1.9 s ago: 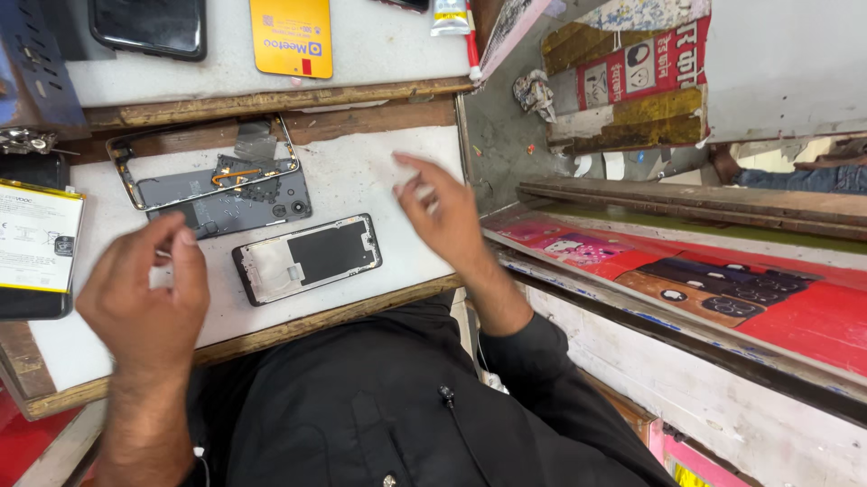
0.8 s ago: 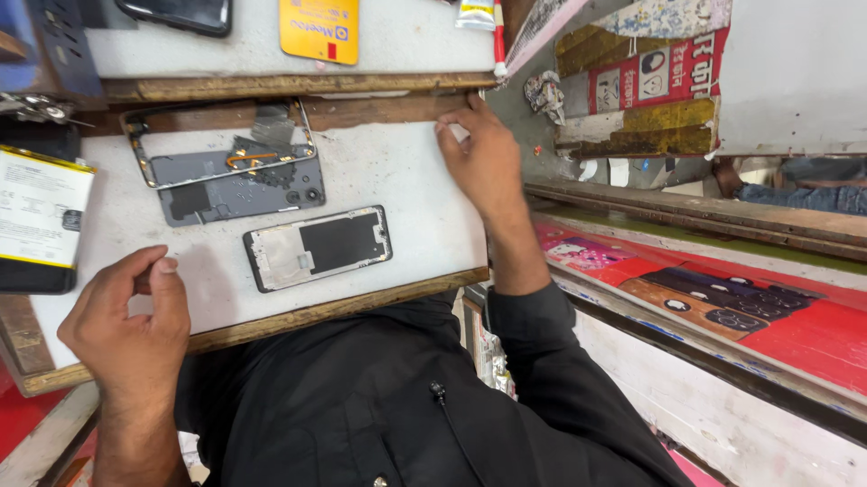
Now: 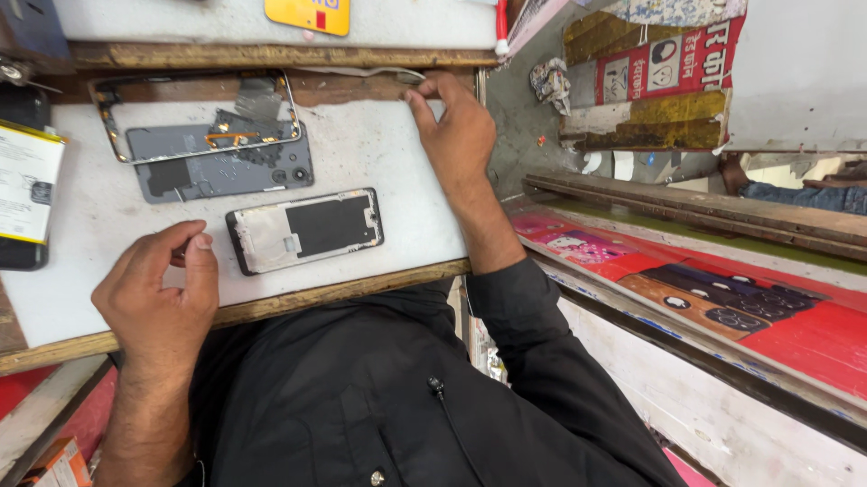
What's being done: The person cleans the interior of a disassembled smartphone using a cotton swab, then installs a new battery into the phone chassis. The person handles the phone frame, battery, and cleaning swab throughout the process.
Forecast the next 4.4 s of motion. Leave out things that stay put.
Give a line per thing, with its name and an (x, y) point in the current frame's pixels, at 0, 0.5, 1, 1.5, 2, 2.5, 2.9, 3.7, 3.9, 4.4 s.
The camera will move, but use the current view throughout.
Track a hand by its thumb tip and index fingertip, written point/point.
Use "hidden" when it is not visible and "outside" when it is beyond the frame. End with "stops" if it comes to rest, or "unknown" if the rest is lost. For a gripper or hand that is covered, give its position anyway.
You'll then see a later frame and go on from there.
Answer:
white toothbrush: (363, 72) (463, 135) (331, 290) (200, 257) (211, 305) (251, 323) (260, 314) (327, 299) (174, 321) (151, 280)
left hand: (196, 240)/(196, 230) (229, 263)/(222, 255) (295, 317)/(300, 294) (191, 272)/(182, 254) (205, 340)/(190, 324) (246, 341)/(237, 306) (242, 338)/(237, 304) (293, 322)/(293, 287) (151, 349)/(144, 319) (146, 311)/(150, 311)
right hand: (410, 94)/(426, 88) (523, 173)/(530, 168) (384, 266)/(372, 263) (365, 265)/(372, 189) (361, 262)/(366, 190) (363, 264)/(370, 193) (377, 268)/(368, 193) stops

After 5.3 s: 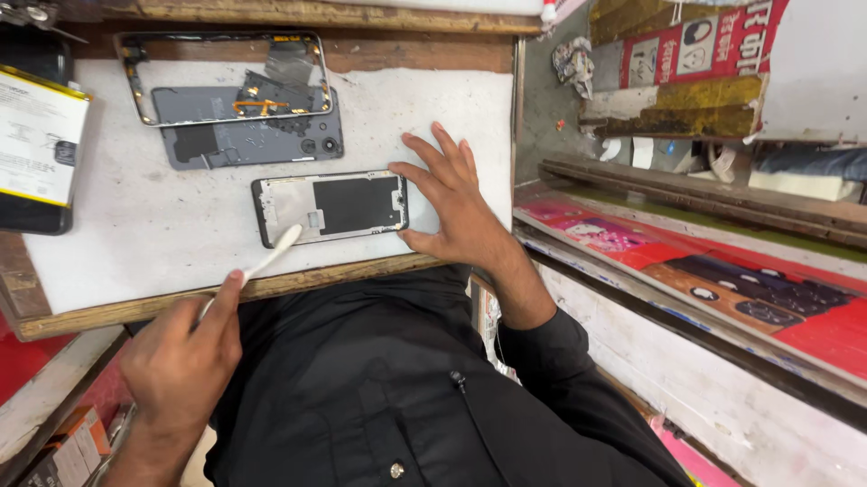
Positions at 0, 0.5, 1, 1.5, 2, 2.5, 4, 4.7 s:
white toothbrush: (248, 273) (306, 246) (62, 161) (133, 171) stops
phone chassis with circuit board: (331, 208) (334, 214) (336, 219) (336, 220) (357, 236) (340, 253) (368, 253) (404, 269)
left hand: (199, 299)/(203, 274) (230, 274)/(237, 245) (52, 248)/(25, 212) (162, 237)/(137, 207) (311, 285)/(318, 233) (256, 343)/(357, 275) (357, 280)/(353, 265) (383, 277)/(386, 242)
right hand: (408, 238)/(394, 171) (412, 242)/(395, 174) (415, 247)/(396, 181) (417, 249)/(398, 182) (432, 270)/(411, 189) (413, 291)/(370, 221) (409, 237)/(368, 235) (403, 277)/(395, 237)

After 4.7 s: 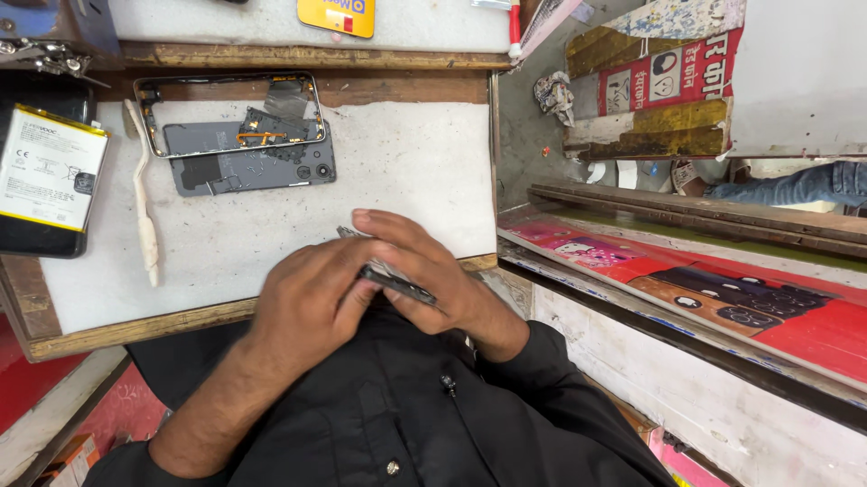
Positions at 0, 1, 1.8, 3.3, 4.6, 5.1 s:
white toothbrush: (141, 193) (364, 296) (350, 309) (343, 293) (296, 282) (313, 297)
phone chassis with circuit board: (387, 275) (383, 249) (375, 259) (424, 241) stops
left hand: (370, 285)/(370, 251) (322, 322)/(343, 293) (317, 326)/(330, 295) (329, 310)/(325, 280) (285, 298)/(282, 277) (282, 302)/(281, 283)
right hand: (387, 283)/(375, 243) (380, 254)/(352, 206) (367, 257)/(342, 218) (345, 283)/(368, 159) (366, 248)/(379, 152) (358, 258)/(370, 154)

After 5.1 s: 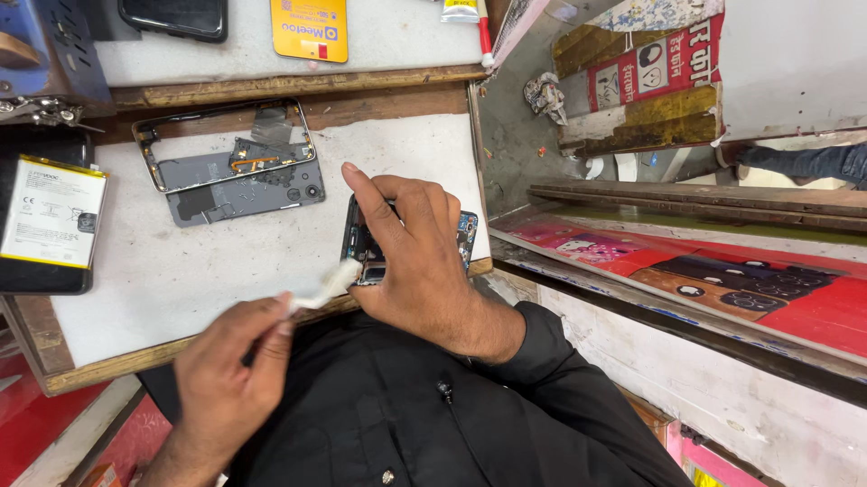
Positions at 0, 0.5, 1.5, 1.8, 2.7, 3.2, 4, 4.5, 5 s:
white toothbrush: (294, 303) (310, 304) (296, 305) (283, 293) (269, 292) (313, 301) (306, 298) (294, 296) (288, 308)
left hand: (279, 313)/(276, 294) (309, 323)/(314, 293) (297, 320)/(299, 294) (267, 309)/(269, 288) (268, 316)/(266, 292) (318, 321)/(318, 292) (308, 312)/(304, 290) (283, 309)/(277, 288) (286, 314)/(274, 298)

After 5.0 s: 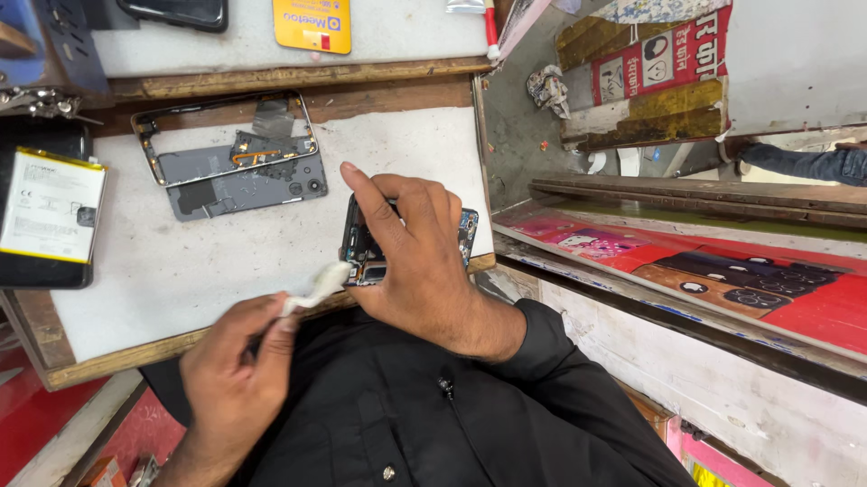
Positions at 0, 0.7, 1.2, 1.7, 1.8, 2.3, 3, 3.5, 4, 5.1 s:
white toothbrush: (289, 306) (253, 315) (329, 309) (330, 292) (323, 287) (313, 283) (311, 285) (323, 295) (321, 304) (322, 288)
phone chassis with circuit board: (409, 242) (379, 261) (378, 270) (374, 266) (369, 266) (365, 267) (366, 258) (372, 257) (380, 274) (378, 265)
left hand: (287, 311)/(275, 296) (261, 327)/(250, 298) (329, 327)/(329, 286) (328, 301)/(325, 279) (323, 296)/(317, 275) (307, 290)/(300, 272) (296, 301)/(296, 285) (307, 321)/(312, 294) (323, 317)/(316, 288) (313, 308)/(317, 284)
right hand: (339, 270)/(349, 167) (356, 260)/(348, 191) (373, 283)/(328, 209) (369, 289)/(327, 207) (363, 288)/(323, 210) (355, 288)/(318, 213) (354, 276)/(319, 196) (355, 272)/(332, 193) (359, 287)/(333, 215) (362, 272)/(341, 203)

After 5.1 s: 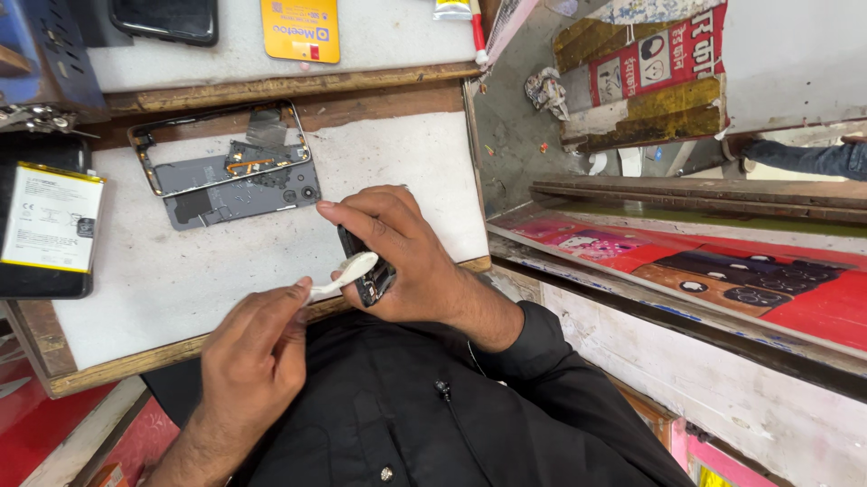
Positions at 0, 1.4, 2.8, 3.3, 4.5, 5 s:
white toothbrush: (313, 291) (319, 285) (330, 325) (321, 302) (295, 329) (309, 352)
phone chassis with circuit board: (366, 266) (373, 263) (376, 274) (375, 275) (377, 278) (381, 282)
left hand: (305, 310)/(307, 287) (305, 298)/(307, 274) (319, 332)/(318, 306) (308, 323)/(329, 281) (305, 350)/(290, 295) (362, 337)/(328, 301)
right hand: (352, 274)/(326, 207) (347, 291)/(323, 205) (337, 316)/(329, 237) (344, 301)/(324, 221) (343, 321)/(331, 252) (316, 318)/(372, 233)

